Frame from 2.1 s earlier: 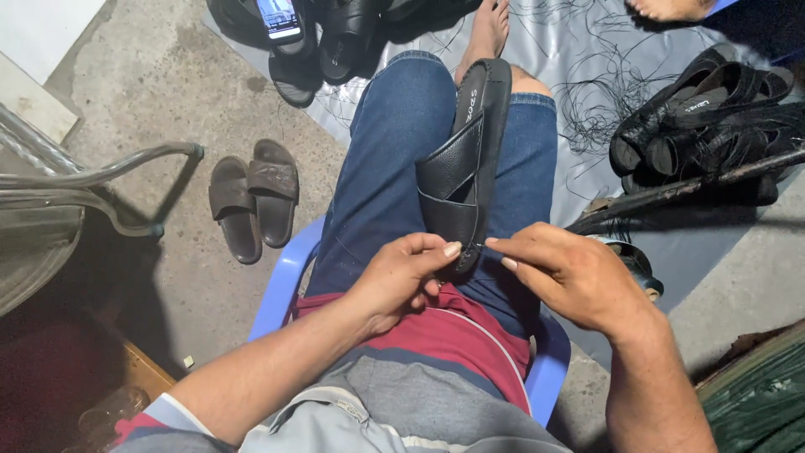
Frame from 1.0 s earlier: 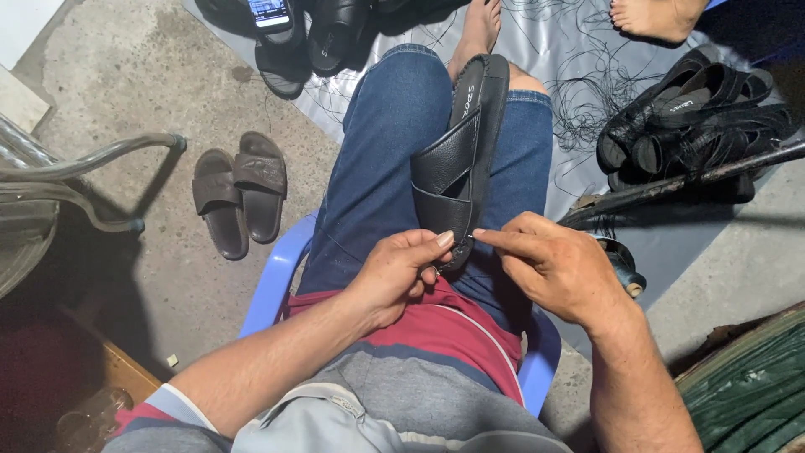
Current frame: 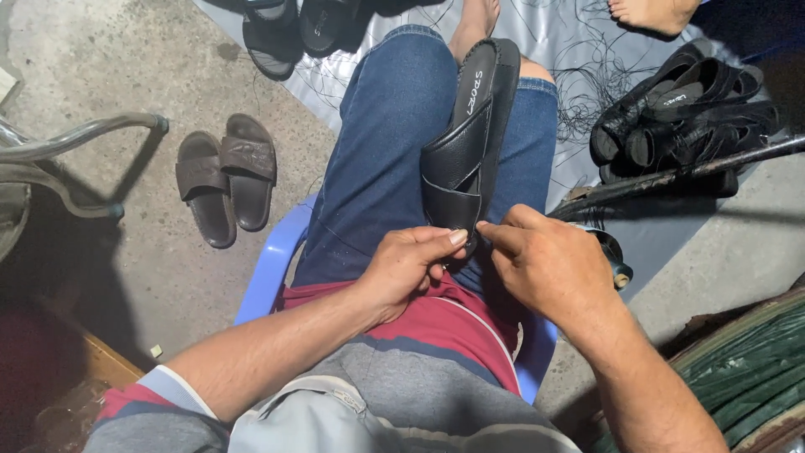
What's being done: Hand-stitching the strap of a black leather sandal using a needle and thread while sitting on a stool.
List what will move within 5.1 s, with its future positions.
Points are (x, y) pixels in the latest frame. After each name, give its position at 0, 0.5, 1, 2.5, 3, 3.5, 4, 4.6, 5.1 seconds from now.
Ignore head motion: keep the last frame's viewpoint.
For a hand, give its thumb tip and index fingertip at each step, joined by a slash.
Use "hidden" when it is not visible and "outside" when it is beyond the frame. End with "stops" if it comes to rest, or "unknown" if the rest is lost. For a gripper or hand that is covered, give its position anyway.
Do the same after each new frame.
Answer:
black leather cross-strap sandal: (469, 151) (468, 146) (466, 148) (473, 119) hidden hidden hidden (478, 157) (466, 155)
left hand: (467, 237)/(467, 236) (461, 237)/(465, 239) (458, 240)/(458, 237) (432, 219)/(481, 204) unknown
right hand: (498, 248)/(480, 232) (499, 242)/(484, 228) (496, 227)/(480, 217) (539, 169)/(536, 150) unknown

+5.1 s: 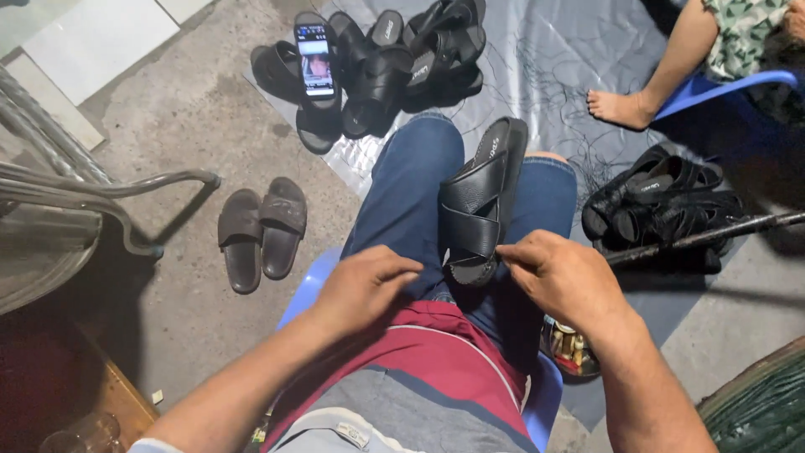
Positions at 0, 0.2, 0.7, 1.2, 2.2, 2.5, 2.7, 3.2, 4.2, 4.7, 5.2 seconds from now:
black leather cross-strap sandal: (481, 201) (476, 201) (470, 191) (471, 192) (474, 191) (470, 189) (475, 187) (478, 181) (477, 187) stops
wooden-handled stitching awl: hidden hidden hidden hidden hidden (526, 237) (522, 238) (551, 263) (535, 275) (528, 280) (536, 250)
black stitching thread: hidden hidden hidden hidden hidden (506, 242) (507, 247) (507, 252) (515, 289) hidden hidden
left hand: (412, 275)/(421, 268) (336, 271)/(341, 264) (448, 270)/(452, 258) (456, 278)/(462, 275) (461, 261)/(480, 237) (460, 256)/(478, 231) (485, 266)/(493, 229) (498, 250)/(500, 247) (468, 270)/(474, 265) (448, 260)/(449, 246) (464, 340)/(479, 354)
right hand: (512, 260)/(500, 251) (505, 260)/(491, 250) (504, 253)/(493, 243) (502, 252)/(493, 246) (511, 263)/(491, 248) (567, 261)/(526, 231) (563, 264)/(522, 233) (520, 281)/(512, 224) (678, 235)/(681, 238) (501, 287)/(498, 256) (508, 250)/(506, 243)

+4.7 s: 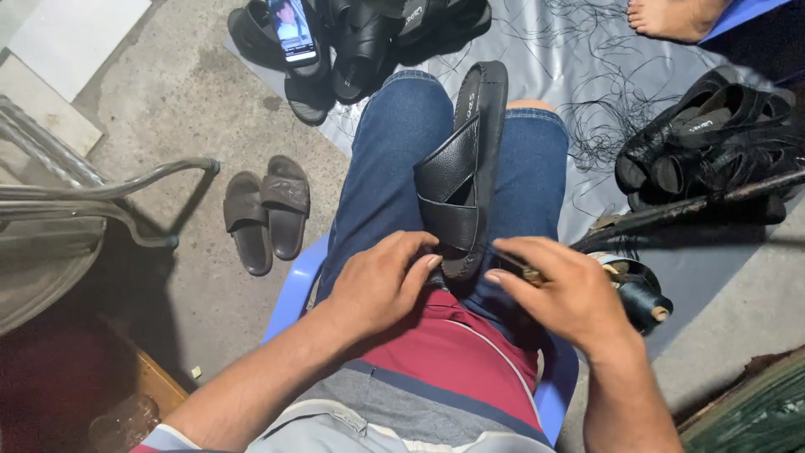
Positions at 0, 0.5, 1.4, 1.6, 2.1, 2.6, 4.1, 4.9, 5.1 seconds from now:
black leather cross-strap sandal: (462, 169) (462, 169) (462, 169) (462, 169) (462, 169) (462, 172) (481, 169) (483, 167) (476, 169)
wooden-handled stitching awl: (528, 272) (538, 237) (539, 250) (561, 245) (527, 257) (547, 248) (550, 277) (573, 264) (552, 276)
black stitching thread: hidden hidden (486, 243) (490, 249) (407, 245) (499, 249) (511, 263) (535, 264) hidden
left hand: (432, 257)/(435, 239) (420, 386)/(441, 398) (448, 252)/(453, 249) (391, 236)/(396, 237) (314, 218)/(302, 203) (435, 261)/(437, 241) (489, 265)/(504, 256) (510, 246)/(519, 237) (485, 253)/(493, 246)
right hand: (498, 280)/(493, 245) (504, 238)/(501, 230) (497, 243)/(494, 239) (522, 229)/(529, 211) (492, 256)/(507, 249) (537, 248)/(525, 221) (520, 274)/(549, 241) (549, 265)/(563, 242) (515, 274)/(537, 250)

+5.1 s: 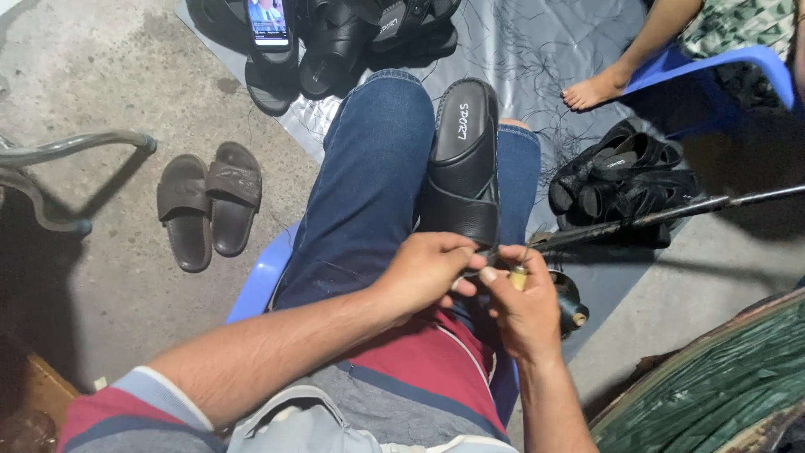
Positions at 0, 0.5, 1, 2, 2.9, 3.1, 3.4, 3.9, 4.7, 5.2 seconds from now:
black leather cross-strap sandal: (462, 174) (446, 177) (447, 175) stops
wooden-handled stitching awl: (518, 277) (494, 260) (466, 240) (461, 241) (464, 240) (464, 240) (463, 240) hidden hidden hidden
left hand: (470, 250)/(472, 247) (436, 241)/(433, 252) (442, 241)/(438, 256) (441, 243)/(439, 258) (443, 241)/(442, 258) (443, 240)/(442, 257) (442, 241)/(441, 257) (445, 245)/(442, 256) (436, 250)/(433, 260) (422, 274)/(426, 273)
right hand: (487, 274)/(505, 254) (473, 282)/(465, 262) (485, 254)/(471, 239) (487, 255)/(466, 239) (490, 254)/(465, 238) (490, 252)/(464, 237) (492, 256)/(465, 239) (482, 254)/(465, 242) (461, 238)/(480, 239) (479, 235)/(473, 230)

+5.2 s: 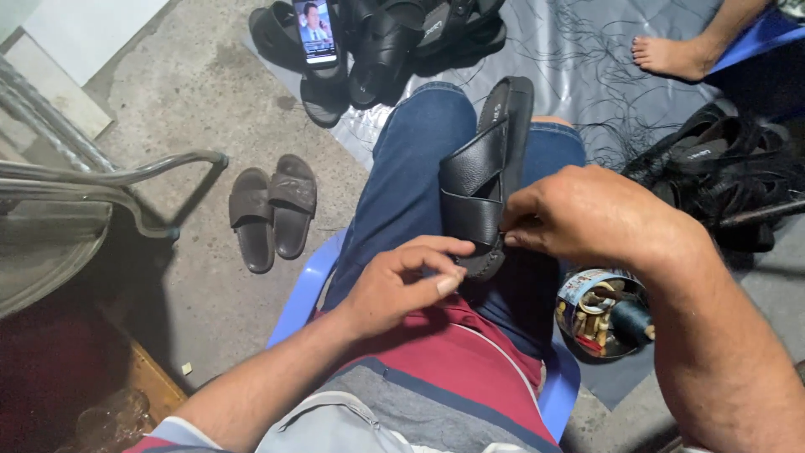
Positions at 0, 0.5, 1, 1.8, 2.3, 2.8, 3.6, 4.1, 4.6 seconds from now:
wooden-handled stitching awl: hidden hidden hidden (561, 255) (530, 269) (531, 259) (533, 242) (549, 247) (540, 252)
black stitching thread: hidden hidden hidden (513, 245) (499, 268) (522, 283) (509, 259) (501, 245) (494, 249)
left hand: (452, 282)/(457, 282) (474, 255)/(452, 241) (463, 253)/(480, 215) (497, 246)/(504, 241) (487, 280)/(491, 272) (477, 278)/(483, 272) (444, 326)/(464, 340) (470, 263)/(468, 253) (462, 255)/(463, 247)
right hand: (515, 241)/(510, 236) (518, 236)/(512, 231) (519, 250)/(506, 244) (530, 270)/(513, 221) (509, 279)/(507, 270) (768, 228)/(770, 208) (510, 236)/(507, 230) (515, 245)/(506, 237) (507, 247)/(503, 241)

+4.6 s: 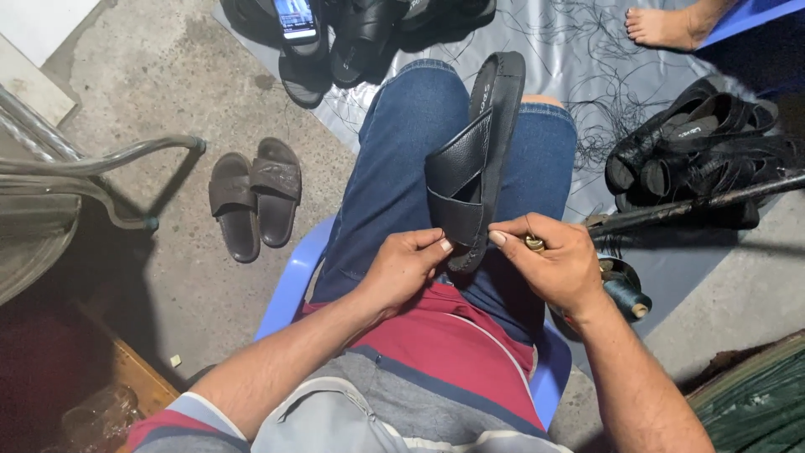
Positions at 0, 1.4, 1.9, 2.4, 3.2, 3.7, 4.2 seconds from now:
wooden-handled stitching awl: (533, 242) (492, 231) (487, 232) (487, 232) hidden hidden hidden
left hand: (453, 245)/(454, 236) (468, 237)/(451, 251) (466, 238)/(450, 252) (466, 241)/(449, 252) (476, 251)/(478, 252) stops
right hand: (499, 237)/(495, 231) (529, 249)/(496, 227) (526, 251)/(489, 226) (525, 252)/(489, 226) (511, 256)/(497, 231) (520, 246)/(495, 228) (507, 243)/(498, 228)

